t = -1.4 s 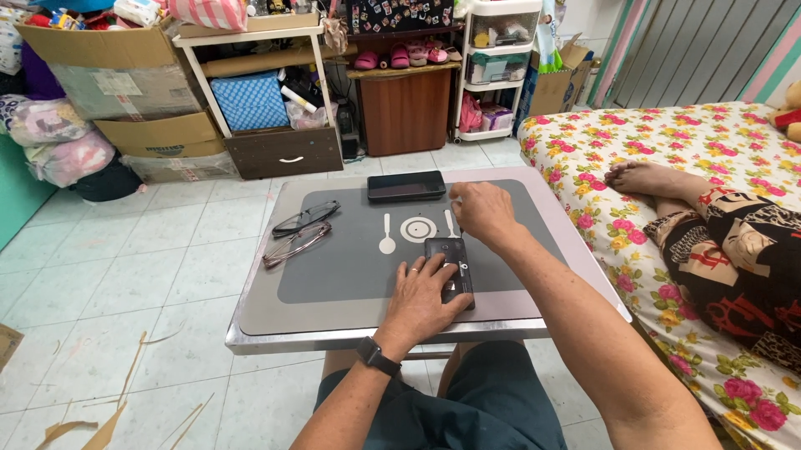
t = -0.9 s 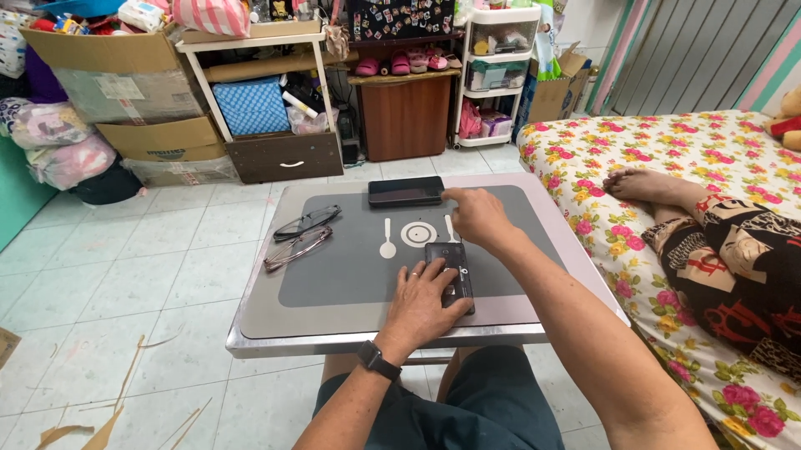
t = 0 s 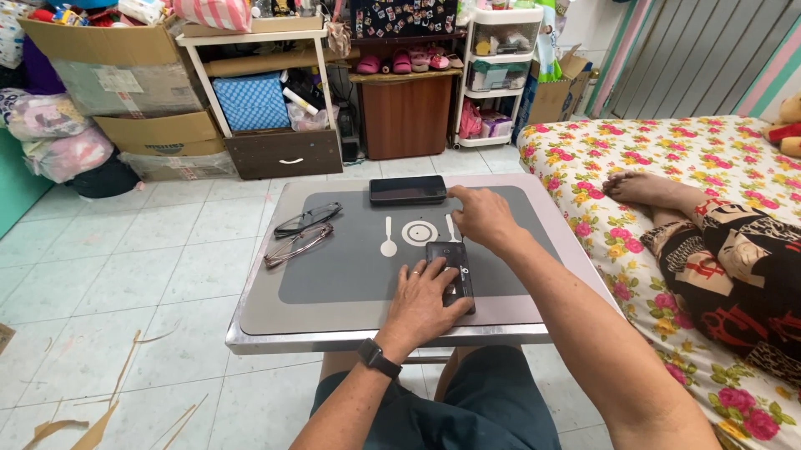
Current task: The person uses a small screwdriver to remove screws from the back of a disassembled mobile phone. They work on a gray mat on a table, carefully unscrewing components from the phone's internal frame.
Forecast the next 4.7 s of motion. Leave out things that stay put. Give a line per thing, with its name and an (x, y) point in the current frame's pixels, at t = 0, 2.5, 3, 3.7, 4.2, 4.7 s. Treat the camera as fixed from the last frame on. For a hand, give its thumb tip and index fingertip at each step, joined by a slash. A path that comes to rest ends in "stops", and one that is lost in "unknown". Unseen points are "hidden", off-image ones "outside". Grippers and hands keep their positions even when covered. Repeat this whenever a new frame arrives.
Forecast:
left hand: (474, 298)/(457, 272) (449, 317)/(445, 284) (442, 319)/(446, 283) (442, 308)/(447, 280) (445, 300)/(446, 279) (446, 309)/(442, 284)
right hand: (461, 210)/(451, 194) (482, 213)/(502, 216) (486, 213)/(462, 207) (491, 217)/(466, 200) (483, 215)/(475, 212) (489, 214)/(476, 203)

